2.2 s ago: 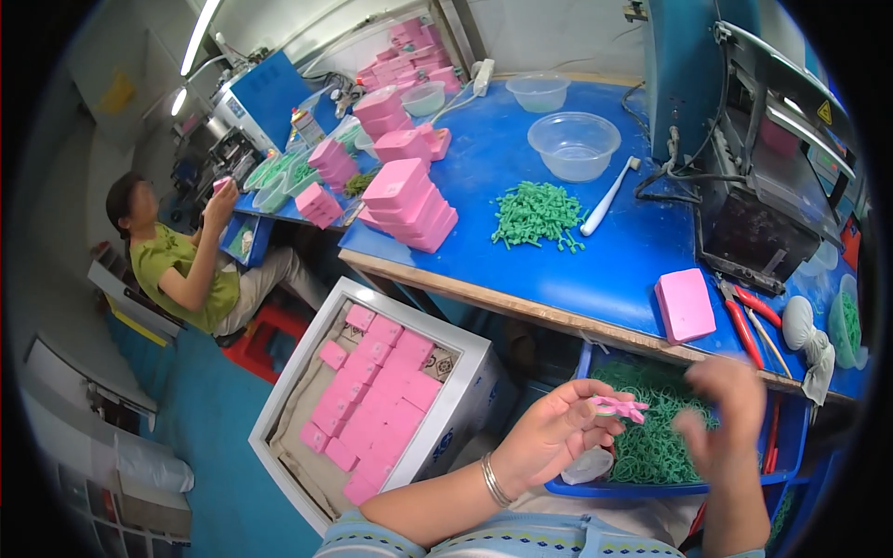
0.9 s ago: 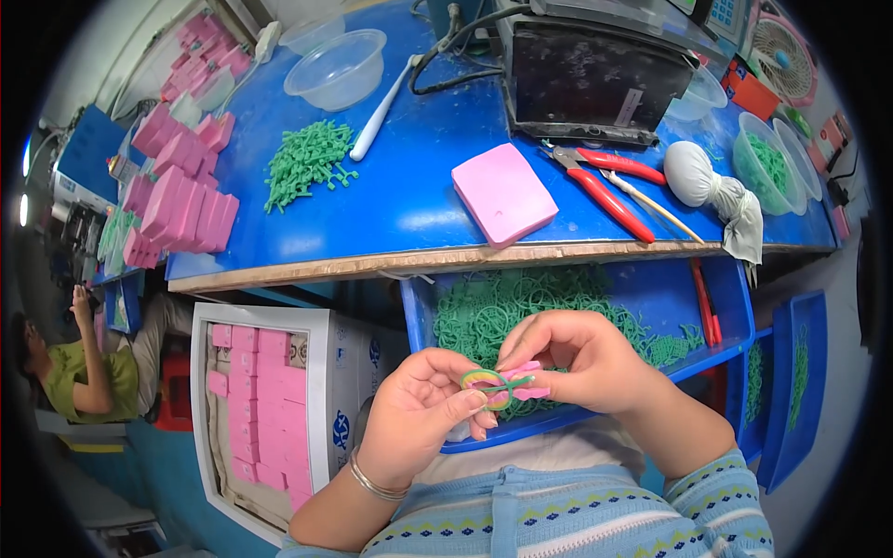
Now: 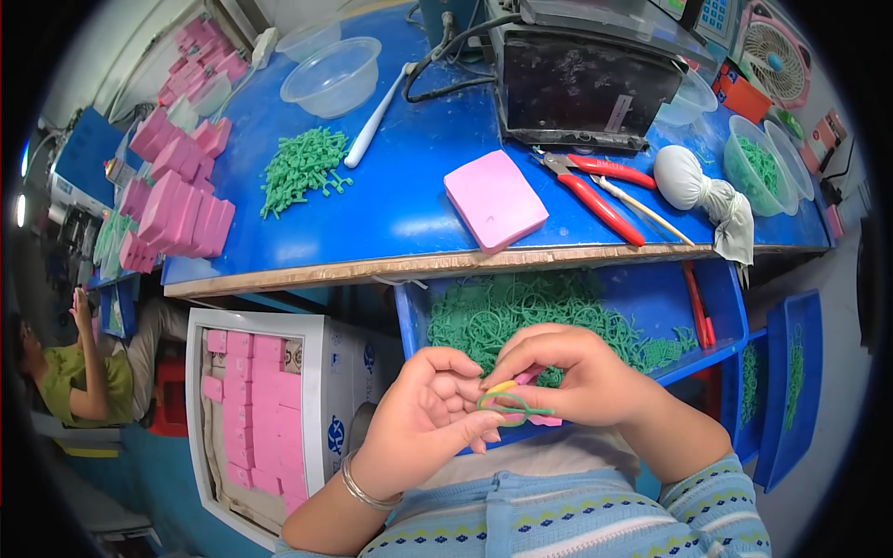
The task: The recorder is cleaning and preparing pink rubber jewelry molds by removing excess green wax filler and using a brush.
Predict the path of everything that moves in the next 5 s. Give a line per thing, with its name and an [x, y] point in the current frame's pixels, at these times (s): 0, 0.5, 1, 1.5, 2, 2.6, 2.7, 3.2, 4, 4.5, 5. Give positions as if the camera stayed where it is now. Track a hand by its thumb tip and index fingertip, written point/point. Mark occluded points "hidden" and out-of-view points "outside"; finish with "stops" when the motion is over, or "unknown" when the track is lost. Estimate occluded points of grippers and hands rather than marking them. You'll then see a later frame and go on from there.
green wax ring: [504, 407] [487, 389] [495, 367] [497, 373] [486, 360] [487, 362] [500, 362] [541, 357] [523, 350] [515, 336] [522, 345]
small pink and yellow rubber mold insert: [516, 389] [503, 373] [531, 334] hidden hidden hidden hidden hidden hidden hidden hidden
left hand: [491, 421]/[477, 367] [467, 399]/[471, 376] [468, 379]/[473, 363] [464, 386]/[470, 366] [494, 385]/[498, 370] [496, 376]/[495, 366] [506, 378]/[501, 365] [522, 376]/[524, 358] [506, 360]/[514, 337] [494, 357]/[497, 329] [499, 363]/[503, 342]
right hand: [508, 401]/[494, 387] [498, 380]/[492, 366] [542, 328]/[541, 319] [518, 375]/[532, 379] [506, 371]/[526, 380] [518, 367]/[524, 380] [529, 362]/[533, 381] [572, 308]/[572, 346] [548, 357]/[560, 358] [540, 345]/[550, 346] [537, 353]/[538, 355]

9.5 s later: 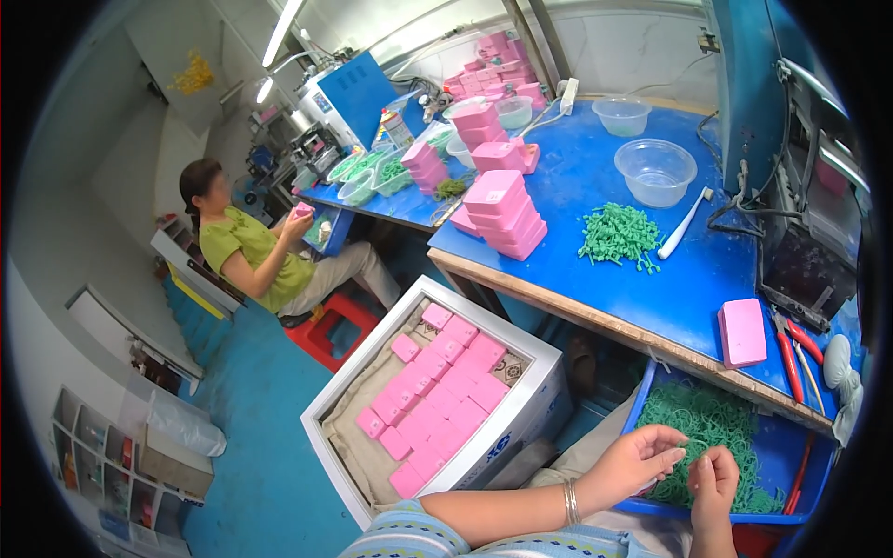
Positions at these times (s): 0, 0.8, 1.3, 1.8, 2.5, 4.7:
left hand: [678, 452]/[685, 441] [522, 365]/[495, 340] [525, 381]/[512, 367] unknown
right hand: [705, 456]/[701, 467] [699, 456]/[692, 471] [686, 454]/[683, 467] [676, 459]/[673, 468] stops

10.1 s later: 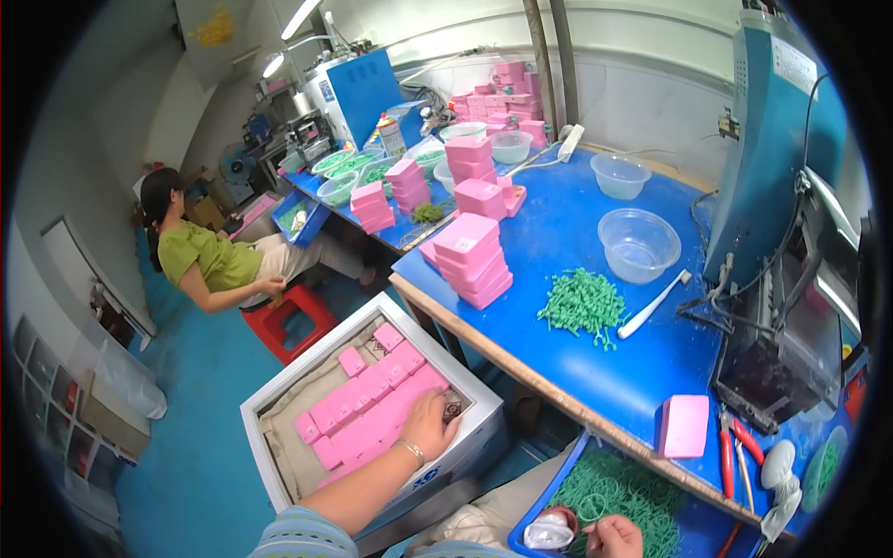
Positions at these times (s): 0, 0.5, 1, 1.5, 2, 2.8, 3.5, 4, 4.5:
left hand: [455, 421]/[444, 397] [447, 377]/[409, 339] [487, 302]/[447, 238] [381, 253]/[370, 235] [404, 239]/[374, 226] [400, 249]/[376, 240] [474, 310]/[434, 277] [482, 322]/[463, 300] [503, 293]/[465, 246]
right hand: [600, 520]/[587, 531] [606, 508]/[596, 524] [604, 507]/[595, 523] [608, 503]/[601, 524] [609, 499]/[603, 518] [606, 499]/[599, 521] [604, 509]/[600, 526] [600, 513]/[593, 527] [587, 510]/[579, 525]

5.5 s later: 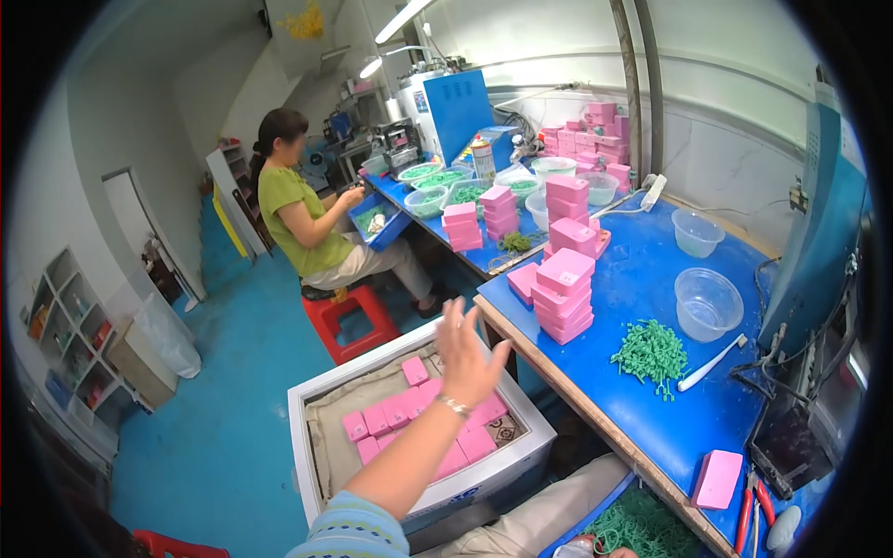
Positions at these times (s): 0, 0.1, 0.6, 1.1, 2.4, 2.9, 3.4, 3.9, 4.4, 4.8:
green wax ring: hidden hidden hidden hidden [647, 540] [639, 544] [629, 555] [640, 548] outside [630, 556]
left hand: [506, 344]/[472, 309] [455, 371]/[428, 340] [445, 403]/[419, 374] [496, 437]/[478, 401] [627, 554]/[649, 531] [625, 550]/[645, 532] [625, 540]/[638, 535] [621, 556]/[641, 527] outside/[640, 540] outside/[637, 539]
right hand: [613, 551]/outside [611, 557]/outside [609, 556]/outside outside outside outside/[652, 550] [654, 554]/[654, 550] outside/[655, 553] outside/[647, 555] outside/[646, 556]

